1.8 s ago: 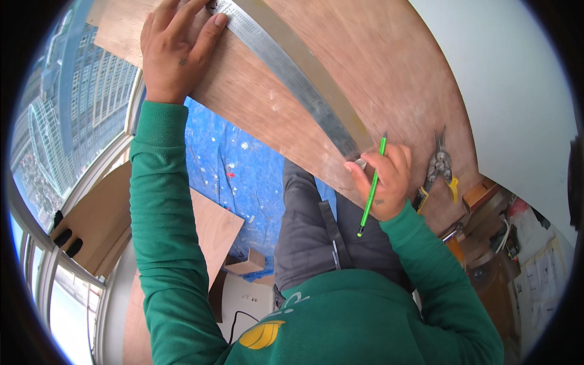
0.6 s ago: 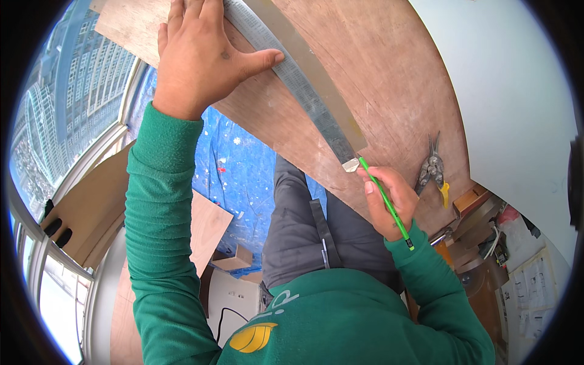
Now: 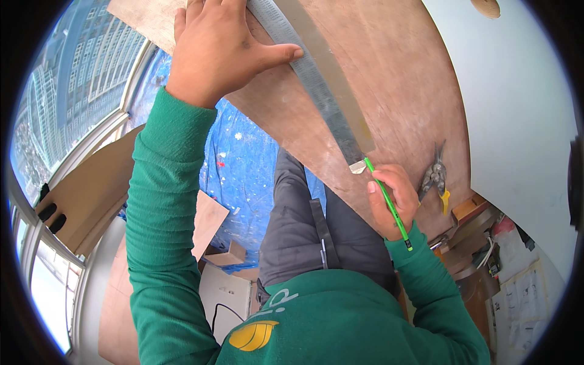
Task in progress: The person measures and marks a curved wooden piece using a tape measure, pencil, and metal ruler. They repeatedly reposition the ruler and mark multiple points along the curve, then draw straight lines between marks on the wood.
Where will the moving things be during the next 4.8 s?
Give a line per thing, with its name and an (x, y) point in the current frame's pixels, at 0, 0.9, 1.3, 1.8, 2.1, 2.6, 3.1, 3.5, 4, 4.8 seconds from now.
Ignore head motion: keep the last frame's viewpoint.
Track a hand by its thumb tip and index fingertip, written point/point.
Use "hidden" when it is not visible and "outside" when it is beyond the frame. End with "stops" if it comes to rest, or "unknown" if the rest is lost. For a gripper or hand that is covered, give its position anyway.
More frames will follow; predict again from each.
green pencil: (389, 203) (371, 124) (345, 59) (336, 38) (342, 47) (381, 116) (397, 197) (423, 200) (369, 166) (425, 166)
steel ruler: (301, 62) (299, 49) (295, 47) (294, 46) (294, 45) (299, 44) (298, 50) (297, 50) (289, 50) (348, 37)
gray-brown laminate strip: (326, 62) (326, 62) (326, 62) (326, 62) (326, 62) (326, 62) (326, 62) (326, 62) (326, 62) (417, 27)
left hand: (283, 47)/outside (282, 48)/outside (294, 46)/outside (291, 44)/outside (290, 43)/outside (286, 46)/outside (280, 47)/outside (281, 49)/outside (261, 7)/outside outside
right hand: (370, 184)/(374, 173) (341, 99)/(341, 88) (307, 37)/(303, 26) (296, 20)/(291, 9) (301, 26)/(297, 15) (346, 92)/(343, 82) (379, 176)/(380, 169) (390, 178)/(394, 172) (353, 169)/(367, 160) (396, 165)/(398, 133)

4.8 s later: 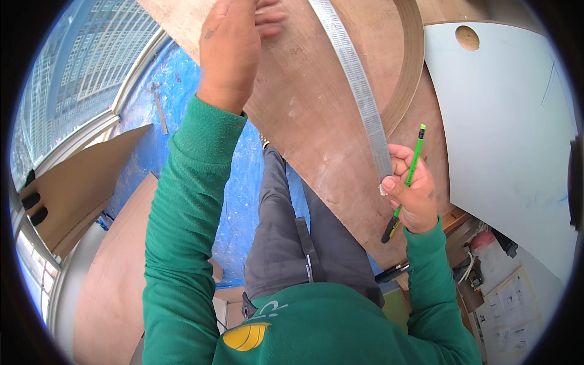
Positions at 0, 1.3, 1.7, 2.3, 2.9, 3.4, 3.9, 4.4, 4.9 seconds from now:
green pencil: (410, 178) (430, 197) (425, 182) (394, 162) (366, 143) (368, 150) (359, 153) stops
steel ruler: (349, 64) (437, 81) (415, 81) (334, 53) (296, 58) (286, 60) stops
gray-brown laminate strip: (411, 59) (304, 67) (309, 83) (314, 78) (315, 72) stops
left hand: outside (260, 10)/(245, 27) (267, 32)/(244, 50) (284, 58)/(263, 22) (270, 72)/(288, 29) (260, 65)/(290, 33) (266, 63)/(284, 30) (266, 61)/(283, 29) (268, 65)/(279, 29)
right hand: (385, 177)/(386, 150) (413, 201)/(416, 191) (406, 181)/(408, 167) (369, 163)/(368, 155) (352, 151)/(350, 145) (343, 155)/(356, 141) (337, 159)/(352, 146) stops

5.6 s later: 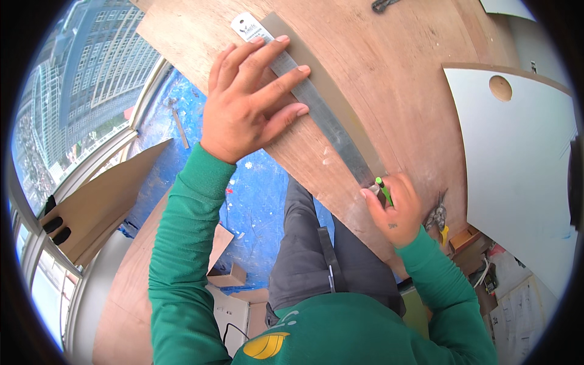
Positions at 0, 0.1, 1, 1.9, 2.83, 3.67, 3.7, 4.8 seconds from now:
green pencil: (386, 193) (388, 194) (394, 194) (395, 193) (388, 191) (387, 196) (387, 196) (429, 179)
left hand: (299, 109)/(308, 72) (297, 111)/(306, 72) (300, 114)/(306, 73) (301, 112)/(307, 71) (325, 131)/(290, 64) unknown
right hand: (366, 192)/(378, 184) (367, 193)/(379, 186) (369, 194)/(381, 184) (370, 194)/(382, 185) (366, 190)/(379, 181) (366, 193)/(379, 184) (366, 194)/(379, 185) (429, 180)/(420, 157)

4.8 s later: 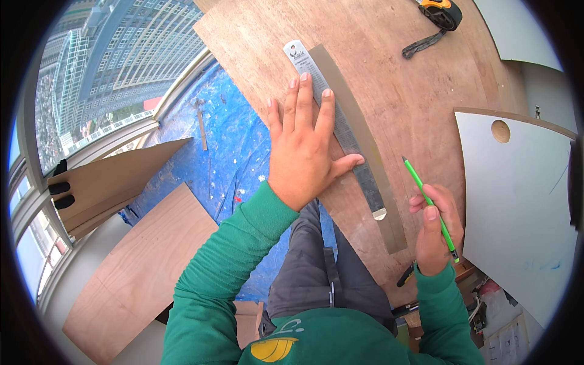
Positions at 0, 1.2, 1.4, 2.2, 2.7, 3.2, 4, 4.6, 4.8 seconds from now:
green pencil: (431, 206) (392, 167) (382, 136) (377, 111) (413, 221) (368, 91) (426, 241) (371, 191) (362, 197)
steel ruler: (341, 128) (341, 127) (342, 126) (343, 126) (343, 129) (345, 129) (344, 132) (335, 128) (329, 123)
left hand: (356, 161)/(327, 92) (355, 159)/(328, 92) (353, 157)/(328, 92) (356, 160)/(329, 92) (357, 159)/(325, 91) (356, 156)/(325, 91) (355, 149)/(320, 87) (256, 217)/(245, 197) (240, 235)/(234, 222)
right hand: (430, 207)/(425, 187) (378, 162)/(380, 149) (366, 130)/(367, 118) (358, 103)/(358, 92) (401, 213)/(401, 204) (348, 82)/(346, 72) (410, 238)/(408, 239) (365, 200)/(376, 195) (357, 208)/(364, 201)

